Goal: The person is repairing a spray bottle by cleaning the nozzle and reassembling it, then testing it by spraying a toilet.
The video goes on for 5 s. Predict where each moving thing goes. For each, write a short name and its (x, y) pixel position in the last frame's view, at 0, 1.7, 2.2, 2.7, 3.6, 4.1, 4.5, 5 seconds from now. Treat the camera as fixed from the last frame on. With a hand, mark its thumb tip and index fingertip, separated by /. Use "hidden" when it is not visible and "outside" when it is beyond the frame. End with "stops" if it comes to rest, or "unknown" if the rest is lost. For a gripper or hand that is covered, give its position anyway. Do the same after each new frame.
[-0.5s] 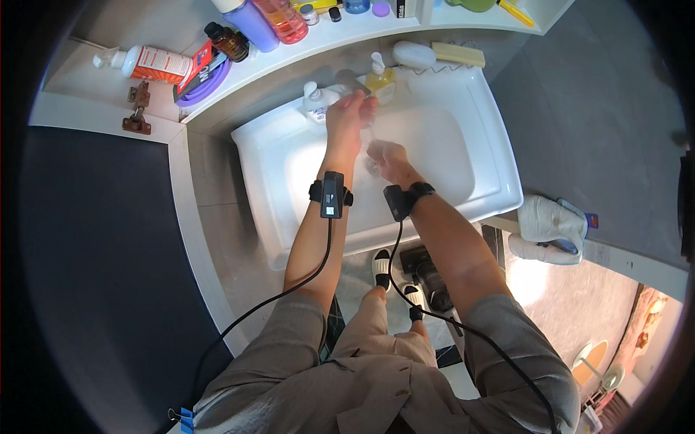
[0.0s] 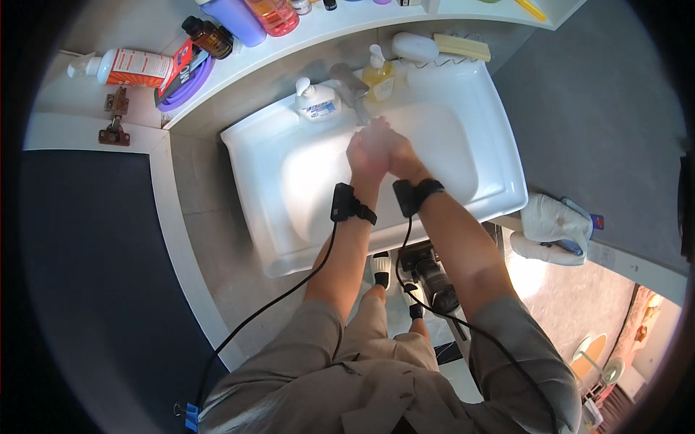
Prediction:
left hand: (354, 130)/(374, 118) (374, 122)/(381, 122) (370, 126)/(387, 118) (368, 126)/(385, 127) (367, 129)/(381, 125) (365, 128)/(375, 130) (374, 136)/(383, 127) (367, 142)/(371, 139)
right hand: (378, 130)/(368, 129) (374, 137)/(364, 140) (363, 131)/(362, 133) (362, 141)/(361, 138) (361, 154)/(361, 156) (369, 146)/(359, 142) (381, 132)/(375, 127) (383, 122)/(372, 102)

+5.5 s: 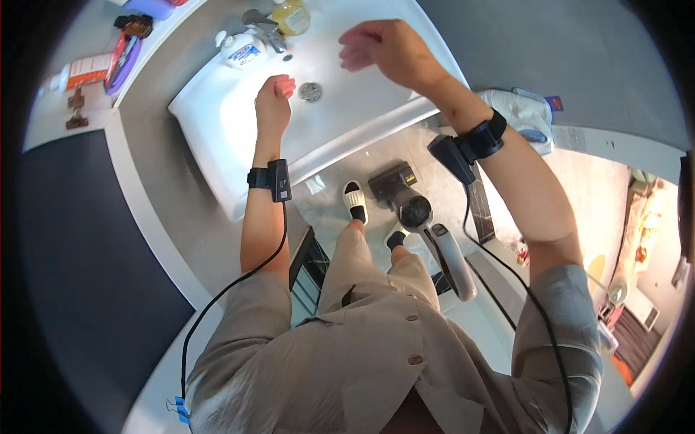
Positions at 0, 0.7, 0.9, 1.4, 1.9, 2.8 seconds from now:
gray upright vacuum cleaner: (413, 209) (413, 209) (413, 209) (413, 209) (423, 230) (429, 254)
left hand: (278, 86)/(288, 80) (263, 105)/(260, 120) (275, 101)/(265, 101) (313, 127)/(309, 114) (390, 194)/(390, 193) (404, 224)/(400, 220)
right hand: (356, 44)/(349, 49) (402, 49)/(411, 53) (395, 64)/(388, 55) (445, 225)/(456, 209) (469, 330)/(478, 300) (480, 366)/(488, 362)

